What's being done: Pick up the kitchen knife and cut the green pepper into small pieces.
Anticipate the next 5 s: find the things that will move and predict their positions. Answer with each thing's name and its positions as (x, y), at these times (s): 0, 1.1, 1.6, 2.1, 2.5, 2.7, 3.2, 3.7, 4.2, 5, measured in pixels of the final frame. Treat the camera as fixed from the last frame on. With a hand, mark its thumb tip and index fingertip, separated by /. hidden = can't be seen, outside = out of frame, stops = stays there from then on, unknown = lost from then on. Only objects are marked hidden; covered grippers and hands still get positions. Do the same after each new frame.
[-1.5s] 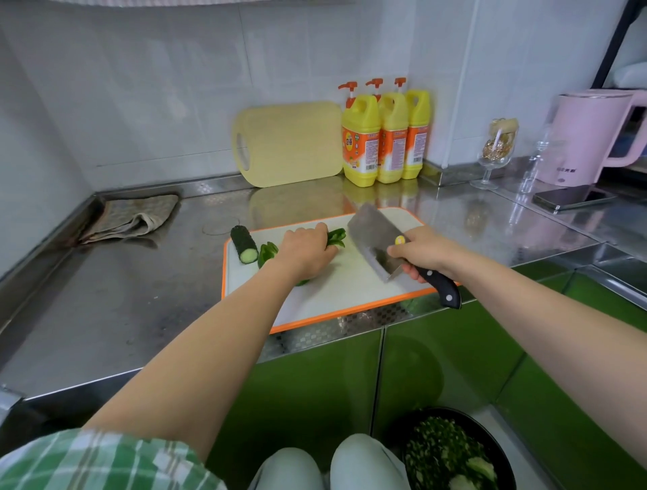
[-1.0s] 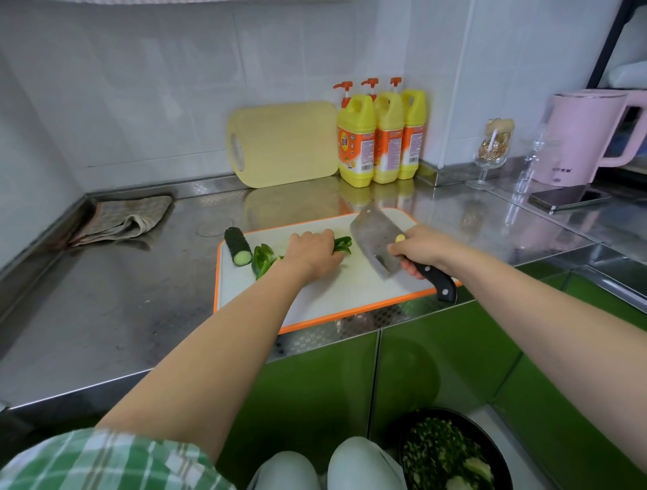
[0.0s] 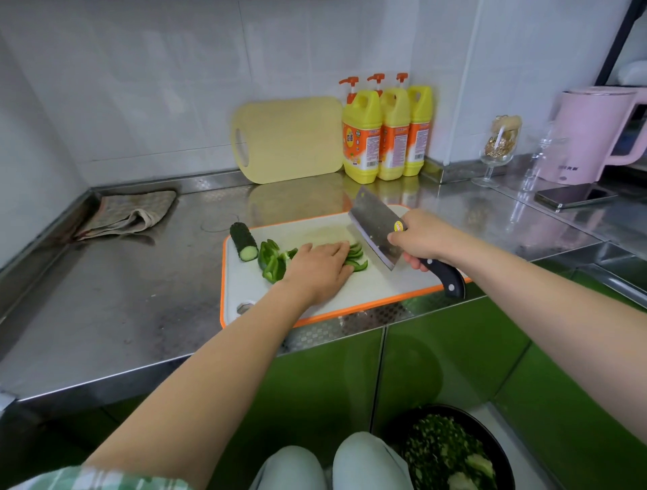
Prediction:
cleaver with black handle: (389, 235) (377, 241) (378, 226) (388, 235) (380, 240) (384, 235) (374, 232) (374, 237) (372, 241) (370, 233)
left hand: (351, 263)/(346, 238) (345, 262)/(342, 243) (345, 239)/(334, 239) (327, 239)/(338, 243) (359, 267)/(352, 240) (358, 263)/(348, 233) (348, 259)/(349, 239) stops
right hand: (396, 237)/(400, 253) (391, 246)/(394, 264) (385, 222)/(387, 236) (396, 237)/(403, 250) (390, 241)/(396, 259) (394, 236)/(400, 253) (385, 233)/(391, 249) (391, 244)/(392, 254) (385, 252)/(391, 265) (380, 239)/(383, 253)

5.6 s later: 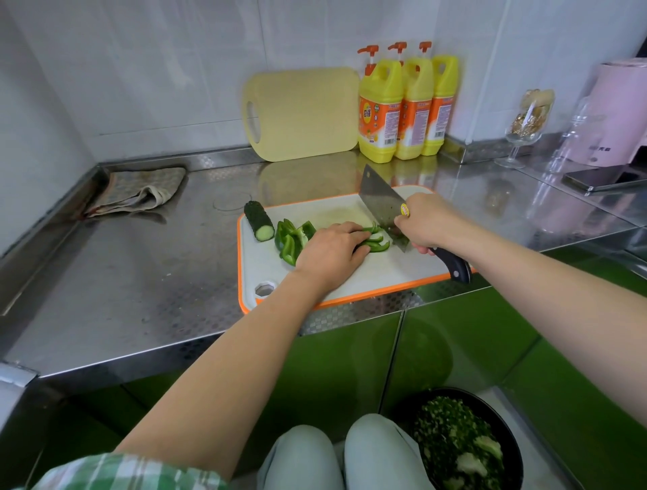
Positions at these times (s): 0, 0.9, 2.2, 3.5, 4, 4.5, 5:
cleaver with black handle: (394, 216) (398, 214) (388, 218) (389, 228) (394, 222) (388, 224) (383, 229)
left hand: (366, 244)/(366, 231) (366, 244)/(366, 231) (365, 243)/(364, 233) (362, 244)/(356, 241) (364, 244)/(357, 239) (363, 244)/(355, 246) (364, 243)/(356, 244)
right hand: (405, 223)/(409, 237) (412, 222)/(419, 243) (397, 240)/(401, 246) (411, 245)/(417, 250) (409, 231)/(413, 250) (400, 240)/(403, 250) (402, 250)/(405, 258)

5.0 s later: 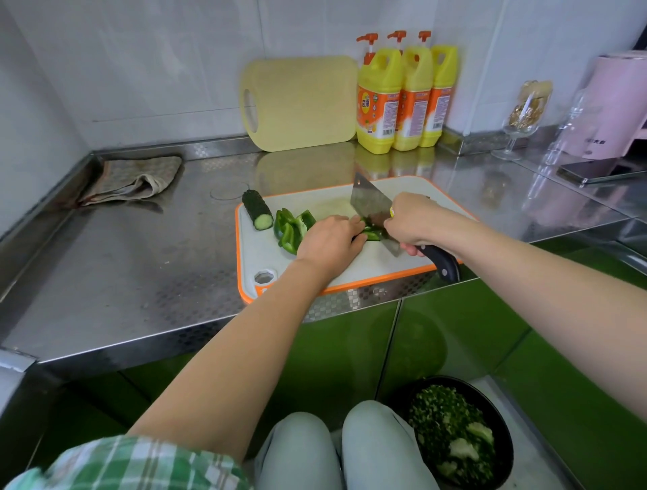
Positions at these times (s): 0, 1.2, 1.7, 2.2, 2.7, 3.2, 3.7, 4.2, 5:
cleaver with black handle: (382, 217) (382, 208) (370, 212) (374, 218) (376, 209) (363, 214) (368, 217) (360, 215) (388, 215)
bunch of green pepper strips: (370, 231) (359, 229) (358, 230) (357, 231) (356, 230) (354, 232) (353, 232) (354, 233) (349, 230)
left hand: (362, 232)/(355, 233) (347, 228)/(340, 227) (346, 226)/(337, 228) (346, 227)/(338, 230) (346, 226)/(337, 229) (346, 227)/(338, 230) (347, 228)/(339, 227) (348, 228)/(342, 229) (357, 232)/(345, 214)
right hand: (401, 238)/(403, 246) (394, 211)/(397, 227) (388, 235)/(391, 245) (392, 240)/(393, 244) (390, 213)/(396, 236) (377, 237)/(379, 246) (383, 231)/(383, 247) (375, 231)/(377, 235) (402, 218)/(405, 237)

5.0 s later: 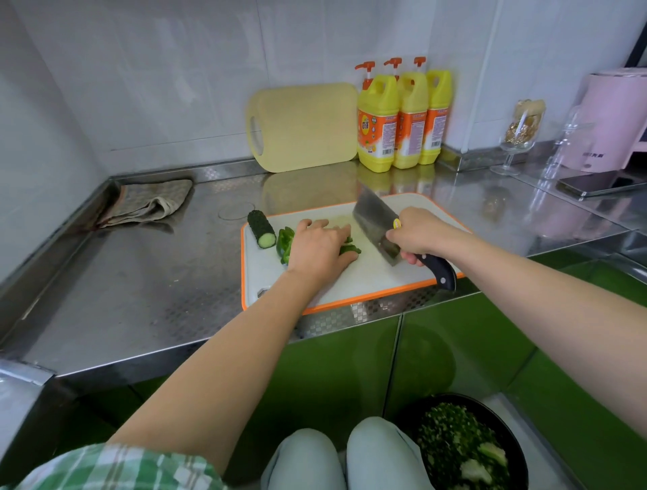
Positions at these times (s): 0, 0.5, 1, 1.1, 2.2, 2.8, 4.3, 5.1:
cleaver with black handle: (385, 232) (371, 233) (358, 232) (360, 228) (355, 234) (356, 235) (353, 236) (350, 236)
left hand: (356, 248)/(345, 232) (344, 249)/(336, 236) (345, 248)/(339, 245) (344, 247)/(340, 243) (345, 248)/(338, 248) (345, 248)/(336, 247) (334, 251)/(327, 253) (330, 250)/(330, 252)
right hand: (398, 235)/(401, 253) (386, 241)/(393, 261) (376, 258)/(379, 264) (375, 252)/(379, 257) (375, 255)/(379, 259) (379, 255)/(381, 265) (373, 255)/(376, 264) (369, 255)/(370, 263)

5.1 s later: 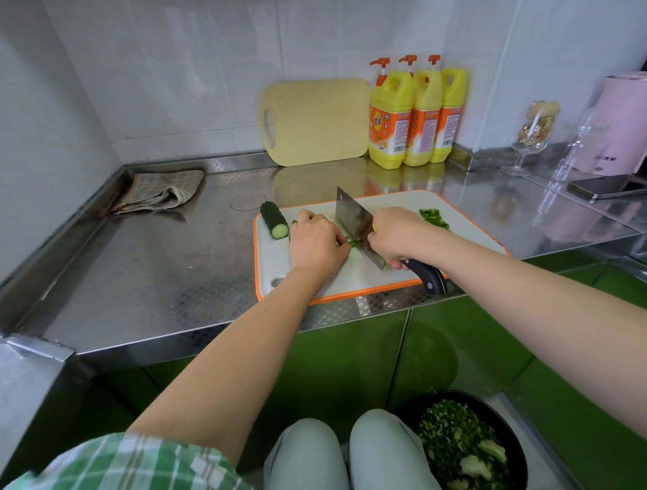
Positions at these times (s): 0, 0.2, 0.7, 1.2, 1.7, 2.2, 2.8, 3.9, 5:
cleaver with black handle: (364, 228) (360, 229) (366, 227) (364, 228) (362, 226) (363, 221) (360, 226) (361, 225) (383, 225)
bunch of green pepper strips: (353, 243) (352, 242) (353, 243) (353, 243) (353, 244) (350, 242) (352, 246) (352, 244) (388, 267)
left hand: (343, 242)/(342, 244) (342, 241)/(343, 242) (343, 240)/(344, 241) (345, 240)/(344, 241) (344, 241)/(343, 242) (342, 238)/(343, 241) (343, 238)/(344, 240) (349, 238)/(346, 237) (338, 244)/(320, 230)
right hand: (381, 248)/(382, 256) (378, 252)/(381, 260) (382, 242)/(386, 259) (378, 244)/(381, 254) (383, 245)/(385, 260) (376, 228)/(380, 242) (377, 249)/(382, 257) (380, 249)/(385, 255) (388, 226)/(397, 242)

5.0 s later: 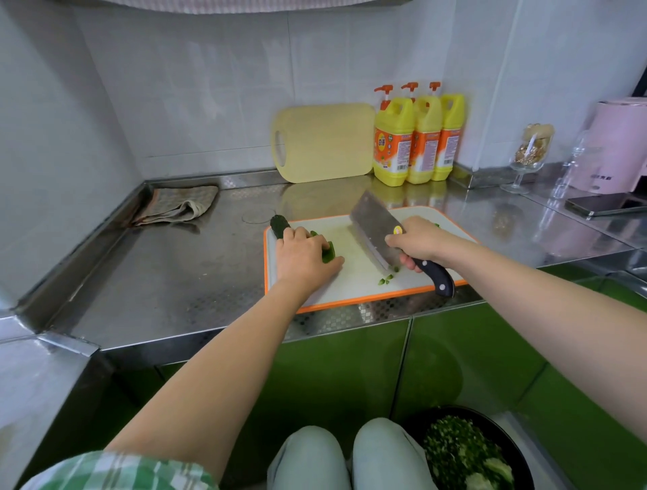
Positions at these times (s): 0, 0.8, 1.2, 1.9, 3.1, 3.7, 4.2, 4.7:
cleaver with black handle: (384, 236) (388, 240) (410, 237) (404, 259) (414, 241) (435, 238) (395, 234) (394, 242)
bunch of green pepper strips: (389, 276) hidden hidden (422, 234) (434, 225) (415, 226) (397, 227) (408, 239)
left hand: (342, 254)/(326, 242) (342, 259)/(319, 234) (341, 254)/(319, 232) (358, 255)/(355, 252) (363, 252)/(361, 246) (368, 248)/(364, 244) (379, 228)/(389, 229) (381, 226)/(394, 231)
right hand: (390, 238)/(397, 253) (396, 243)/(405, 258) (415, 240)/(423, 251) (411, 262)/(426, 270) (419, 246)/(428, 254) (441, 242)/(450, 251) (393, 240)/(400, 244) (414, 234)/(412, 231)

